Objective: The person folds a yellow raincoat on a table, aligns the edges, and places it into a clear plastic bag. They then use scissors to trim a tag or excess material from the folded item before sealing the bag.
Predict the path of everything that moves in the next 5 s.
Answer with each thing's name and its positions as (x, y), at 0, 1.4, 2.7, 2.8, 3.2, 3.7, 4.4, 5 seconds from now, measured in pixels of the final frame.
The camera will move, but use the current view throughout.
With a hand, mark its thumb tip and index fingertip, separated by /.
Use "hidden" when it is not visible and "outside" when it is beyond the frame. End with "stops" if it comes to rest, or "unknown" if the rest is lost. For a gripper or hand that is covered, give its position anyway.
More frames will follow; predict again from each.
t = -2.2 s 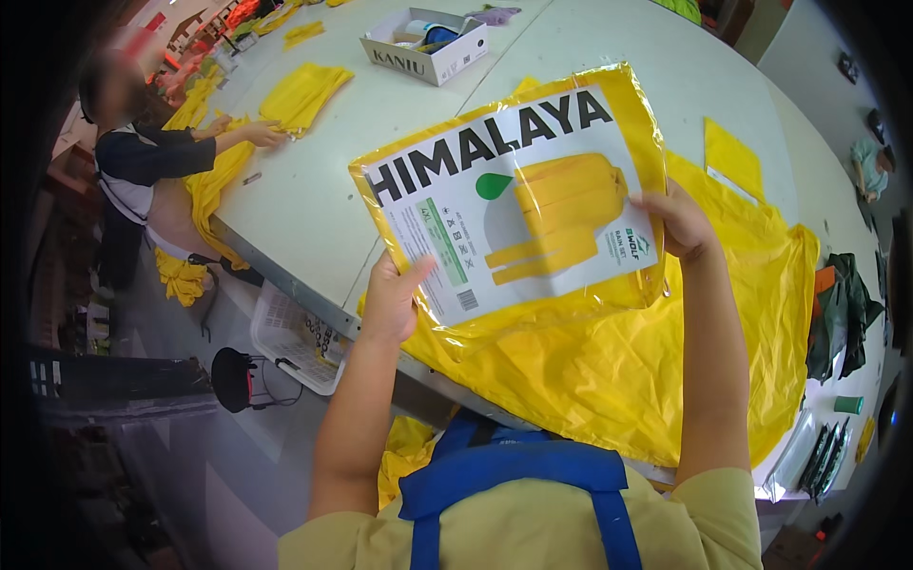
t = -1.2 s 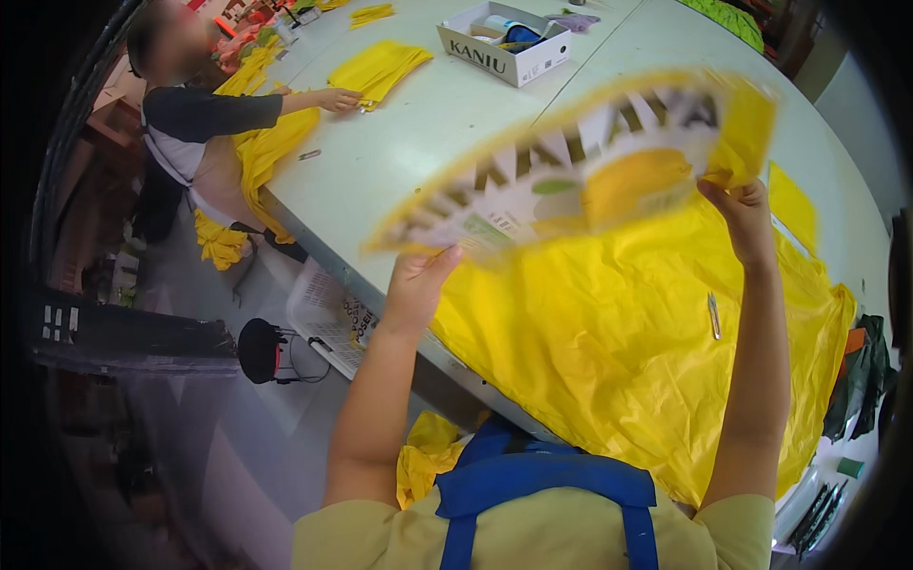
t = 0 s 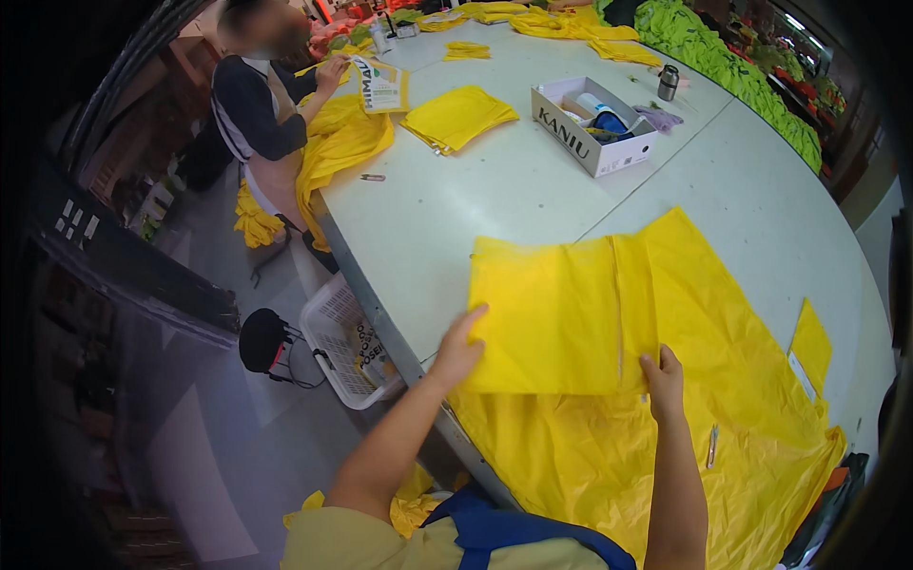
yellow zip pouch with HIMALAYA insert: (561, 316) (483, 258) (493, 289) (497, 292) (502, 307) (495, 307) (513, 294) (515, 311)
yellow zip pouch: hidden hidden hidden hidden hidden hidden (473, 144) (498, 206)
left hand: (478, 342)/(485, 307) (432, 298)/(414, 275) (518, 318)/(526, 297) (509, 319)/(516, 298) (507, 351)/(510, 326) (431, 284)/(429, 286) (473, 161)/(470, 160) (458, 263)/(469, 254)
right hand: (644, 354)/(643, 345) (615, 410)/(622, 400) (536, 340)/(547, 323) (543, 349)/(553, 337) (551, 334)/(578, 306) (562, 304)/(568, 299) (572, 330)/(579, 325) (570, 323)/(578, 318)

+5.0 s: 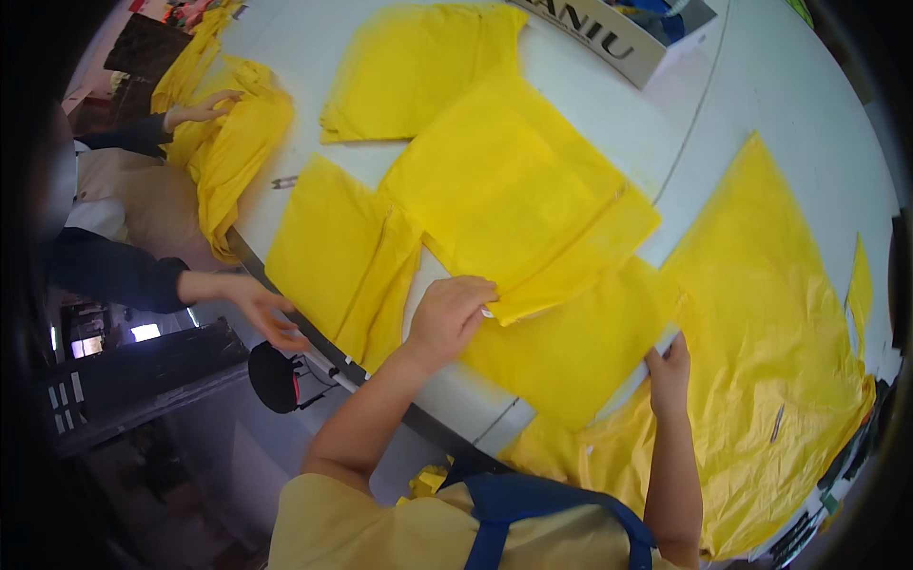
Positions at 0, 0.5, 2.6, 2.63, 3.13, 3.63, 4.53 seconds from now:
yellow zip pouch with HIMALAYA insert: (578, 356) (489, 337) (459, 335) (459, 335) (459, 335) (459, 335) hidden
yellow zip pouch: (514, 199) (551, 263) stops
yellow zip pouch: (340, 256) (334, 265) (727, 184) (722, 197) (718, 194) (716, 189) (737, 226)
stack of yellow zip pouches: (414, 64) (414, 64) (424, 68) (426, 66) (433, 59) (409, 58) (477, 364)
left hand: (477, 312)/(490, 297) (405, 316)/(377, 284) (407, 111)/(410, 120) (406, 109)/(410, 118) (408, 93)/(411, 95) (380, 103)/(388, 96) (441, 432)/(439, 397)
right hand: (647, 343)/(653, 326) (657, 325)/(659, 308) (785, 225)/(785, 212) (780, 228)/(781, 217) (767, 232)/(784, 226) (768, 229)/(779, 220) (793, 257)/(804, 245)

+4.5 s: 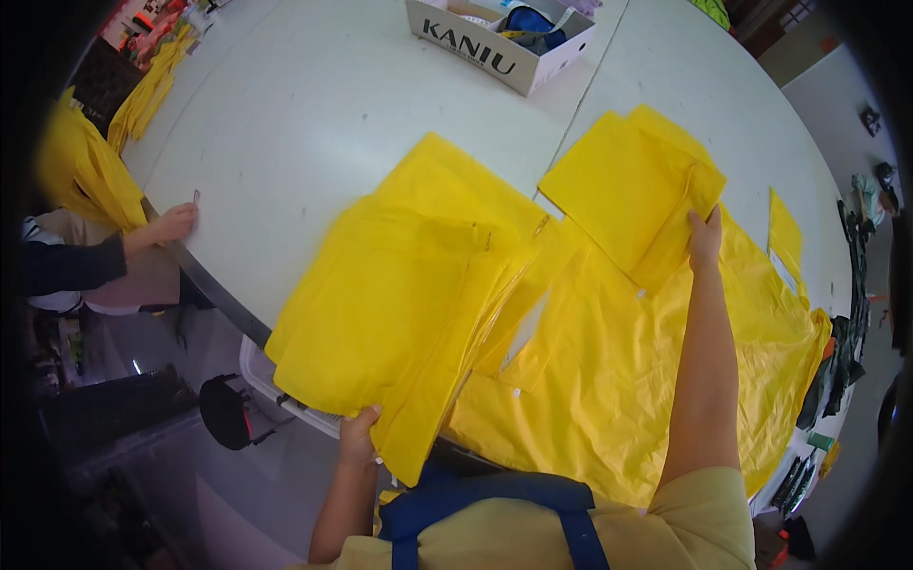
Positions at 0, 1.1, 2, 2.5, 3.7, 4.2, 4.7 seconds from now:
yellow zip pouch: (631, 197) (597, 210) stops
stack of yellow zip pouches: (399, 321) (463, 360) (462, 342) (472, 353) (467, 346) (460, 341) (459, 343)
yellow zip pouch: hidden (435, 341) (669, 217) (657, 225) stops
left hand: (379, 406)/(375, 376) (412, 400)/(420, 370) (495, 397)/(488, 362) (426, 384)/(437, 368) (425, 374)/(435, 357) (446, 384)/(458, 367) (505, 403)/(482, 365)
right hand: (691, 211)/(702, 200) (522, 395)/(544, 365) (683, 259)/(695, 257) (514, 378)/(536, 347) (523, 382)/(542, 357) (524, 380)/(541, 358) (515, 378)/(516, 374)

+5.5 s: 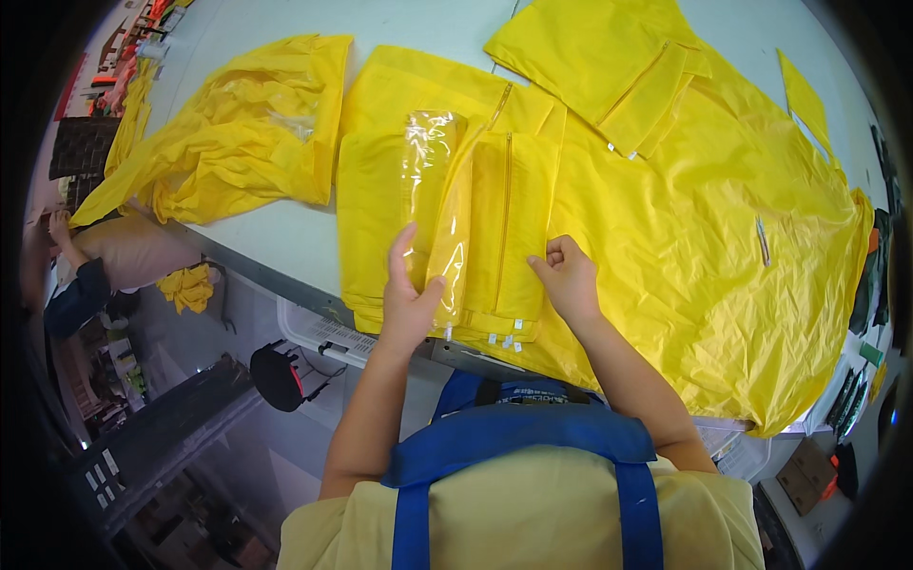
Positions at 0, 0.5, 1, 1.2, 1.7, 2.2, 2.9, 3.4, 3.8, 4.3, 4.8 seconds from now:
stack of yellow zip pouches: (445, 231) (443, 234) (442, 234) (443, 234) (443, 234) (442, 236) (443, 242) (439, 279) (445, 241) (437, 245) (446, 246)
small bunch of yellow zip pouches: hidden hidden hidden hidden hidden hidden (458, 229) (477, 181) (626, 58) (625, 66) (625, 66)
left hand: (443, 274)/(434, 240) (468, 286)/(481, 256) (467, 286)/(479, 254) (466, 287)/(478, 254) (462, 287)/(475, 255) (468, 292)/(479, 257) (526, 329)/(509, 266) (368, 276)/(326, 255) (397, 278)/(352, 255) (362, 283)/(343, 268) (362, 281)/(350, 269)
right hand: (533, 259)/(550, 254) (521, 265)/(532, 267) (515, 268)/(529, 266) (517, 267)/(531, 265) (523, 268)/(534, 267) (510, 273)/(522, 269) (512, 265)/(526, 246) (594, 184)/(594, 150) (697, 102)/(702, 94) (510, 278)/(510, 237) (513, 276)/(527, 238)

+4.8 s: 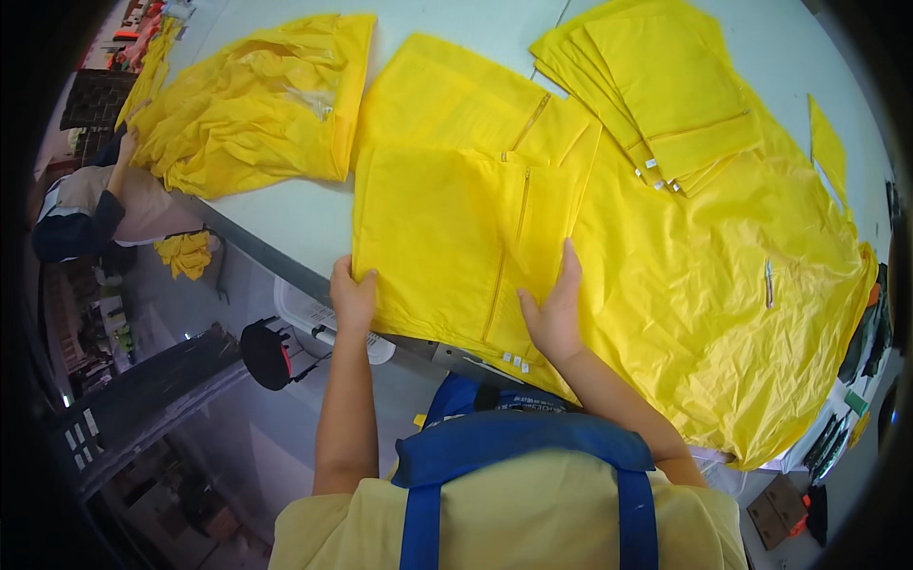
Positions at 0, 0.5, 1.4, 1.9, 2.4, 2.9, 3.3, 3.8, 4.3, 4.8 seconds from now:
stack of yellow zip pouches: (459, 249) (428, 183) (473, 155) (461, 172) (459, 173) (447, 172) (435, 200) (449, 172) (446, 174) (440, 191)
small bunch of yellow zip pouches: (659, 93) (659, 93) (659, 93) (645, 93) (634, 88) (640, 21) (438, 152) (463, 166) (456, 174) (442, 187)
left hand: (368, 273)/(356, 259) (321, 232)/(310, 197) (404, 214)/(408, 192) (408, 240)/(410, 212) (409, 245)/(411, 217) (414, 240)/(414, 211) (392, 226)/(411, 205) (338, 261)/(374, 228) (380, 245)/(391, 223) (357, 262)/(365, 223)
right hand: (526, 289)/(545, 253) (523, 256)/(537, 226) (527, 209)/(525, 184) (704, 105)/(732, 97) (706, 88)/(715, 79) unknown

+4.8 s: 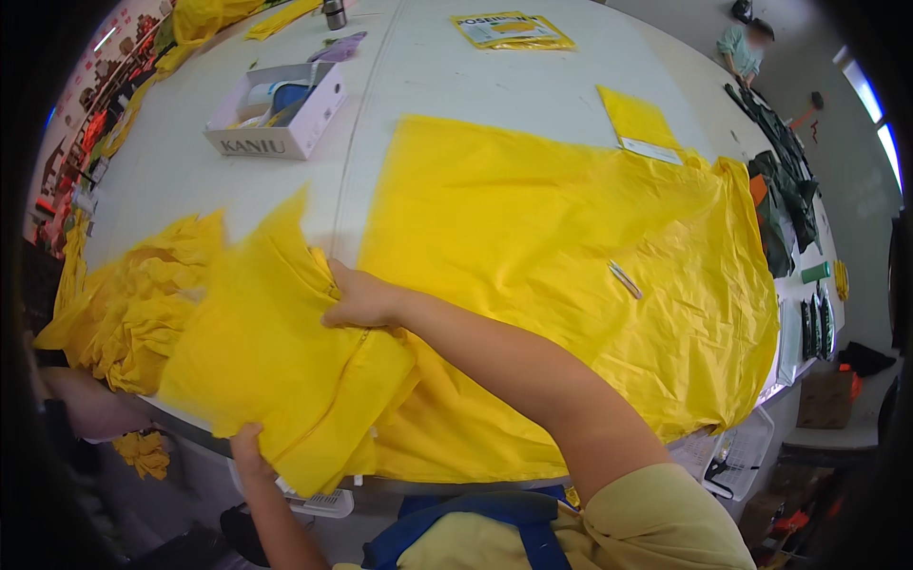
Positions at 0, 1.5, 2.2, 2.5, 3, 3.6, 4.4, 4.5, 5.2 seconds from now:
stack of yellow zip pouches: (285, 356) (443, 217) (430, 209) (428, 209) (385, 203) (475, 306) (469, 317) (472, 318) (514, 294)
small bunch of yellow zip pouches: (292, 352) (445, 209) (438, 202) (430, 195) (375, 199) (483, 292) (482, 305) (485, 306) (541, 285)
yellow pouch with POSEIDON insert: (512, 30) (518, 31) (507, 61) (525, 40) (575, 155) hidden hidden hidden hidden
left hand: (256, 424)/(255, 395) (433, 279)/(427, 278) (428, 284)/(423, 281) (418, 271)/(420, 264) (346, 294)/(352, 272) (423, 335)/(417, 314) (409, 350)/(413, 336) (409, 351)/(415, 337) (426, 346)/(420, 316)
right hand: (327, 321)/(326, 267) (499, 50)/(511, 30) (523, 91)/(519, 82) (559, 28)/(558, 22) (639, 55)/(633, 56) (559, 236)/(549, 238) (540, 257)/(526, 242) (545, 254)/(530, 245) (598, 259)/(571, 235)

